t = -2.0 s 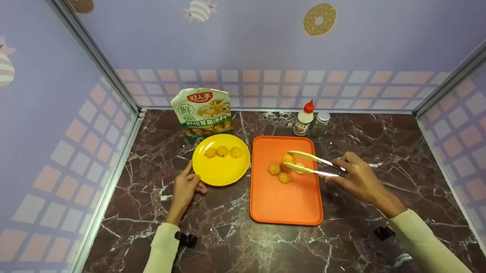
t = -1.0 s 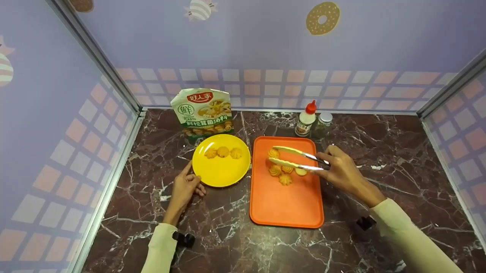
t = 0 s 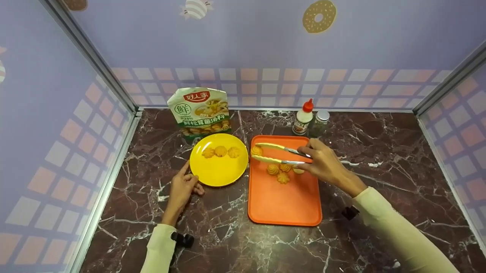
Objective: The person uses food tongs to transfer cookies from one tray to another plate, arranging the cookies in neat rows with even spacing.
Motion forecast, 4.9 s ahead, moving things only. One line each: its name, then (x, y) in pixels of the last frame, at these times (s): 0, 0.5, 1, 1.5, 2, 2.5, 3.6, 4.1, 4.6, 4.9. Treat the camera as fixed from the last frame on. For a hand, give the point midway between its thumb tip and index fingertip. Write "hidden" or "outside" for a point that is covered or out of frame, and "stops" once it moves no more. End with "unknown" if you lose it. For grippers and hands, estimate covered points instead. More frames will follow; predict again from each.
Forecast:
metal food tongs with yellow tips: (288, 162) (279, 163) (274, 164) (269, 166) (264, 167) (259, 169) (243, 167) (235, 167) (231, 167) (229, 167)
golden swirl cookie: (257, 152) (248, 153) (243, 155) (239, 156) (235, 159) (230, 163) (216, 162) (208, 161) (204, 161) (203, 161)
right hand: (294, 158) (285, 157) (278, 158) (275, 160) (270, 163) (265, 164) (248, 161) (240, 161) (235, 161) (233, 160)

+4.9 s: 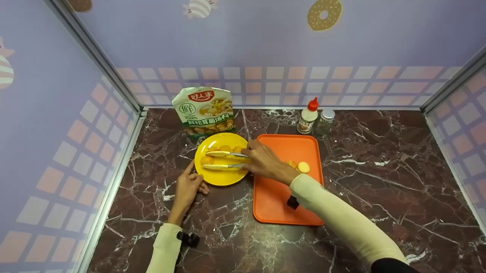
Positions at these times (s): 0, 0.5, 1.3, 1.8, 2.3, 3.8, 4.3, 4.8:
metal food tongs with yellow tips: (234, 166) (234, 165) (253, 167) (265, 167) (276, 166) (314, 178) (323, 179) (328, 184)
right hand: (238, 159) (238, 158) (259, 159) (272, 157) (283, 157) (321, 170) (331, 171) (336, 174)

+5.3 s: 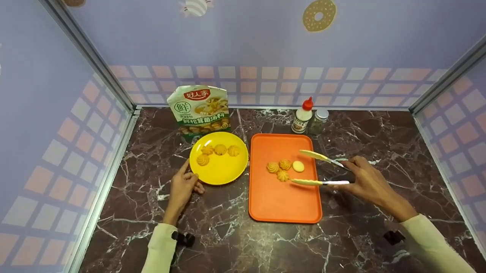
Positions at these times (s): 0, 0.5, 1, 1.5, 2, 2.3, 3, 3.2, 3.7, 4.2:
metal food tongs with yellow tips: (327, 183) (329, 180) (328, 177) (327, 177) (327, 177) (327, 175) (324, 171) (323, 170) (319, 169) (312, 167)
pale smooth round cookie: (298, 166) (298, 166) (298, 166) (298, 166) (298, 165) (298, 164) (294, 160) (293, 159) (288, 158) (281, 156)
right hand: (333, 172) (335, 172) (334, 169) (333, 170) (333, 171) (332, 171) (330, 167) (330, 165) (325, 163) (318, 161)

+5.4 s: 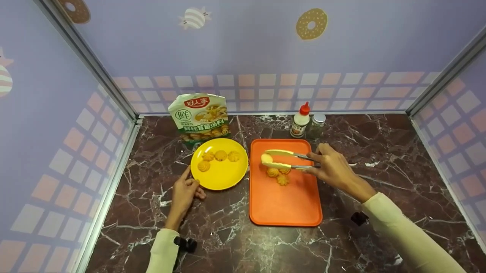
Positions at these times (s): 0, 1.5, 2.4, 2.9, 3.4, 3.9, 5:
metal food tongs with yellow tips: (297, 168) (276, 167) (261, 170) (254, 170) (250, 169) (247, 168) (241, 168)
pale smooth round cookie: (267, 159) (246, 160) (233, 165) (227, 167) (223, 165) (220, 166) (217, 165)
right hand: (302, 161) (280, 162) (264, 164) (258, 164) (254, 163) (251, 163) (246, 160)

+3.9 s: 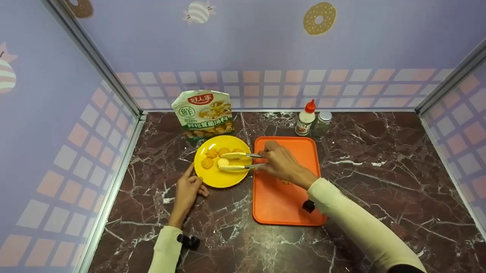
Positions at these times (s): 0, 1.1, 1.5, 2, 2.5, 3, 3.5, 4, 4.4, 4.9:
metal food tongs with yellow tips: (251, 166) (245, 166) (251, 166) (260, 165) (270, 164) (280, 162) (292, 162) (299, 163) (303, 168) (306, 174)
right hand: (254, 161) (249, 158) (255, 159) (266, 159) (276, 157) (286, 155) (298, 157) (306, 157) (310, 161) (314, 167)

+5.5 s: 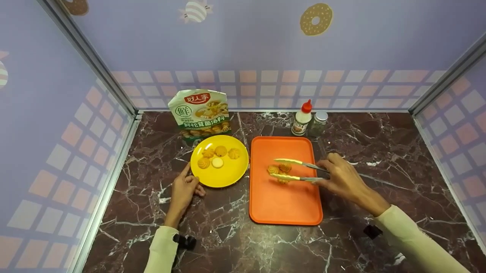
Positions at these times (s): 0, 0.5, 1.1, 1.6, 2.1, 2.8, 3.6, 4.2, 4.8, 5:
metal food tongs with yellow tips: (305, 179) (309, 185) (312, 188) (312, 188) (312, 189) (311, 188) (312, 188) (314, 189) (313, 185) (312, 182)
right hand: (313, 172) (315, 178) (318, 181) (318, 182) (318, 184) (317, 183) (318, 184) (320, 184) (319, 179) (317, 177)

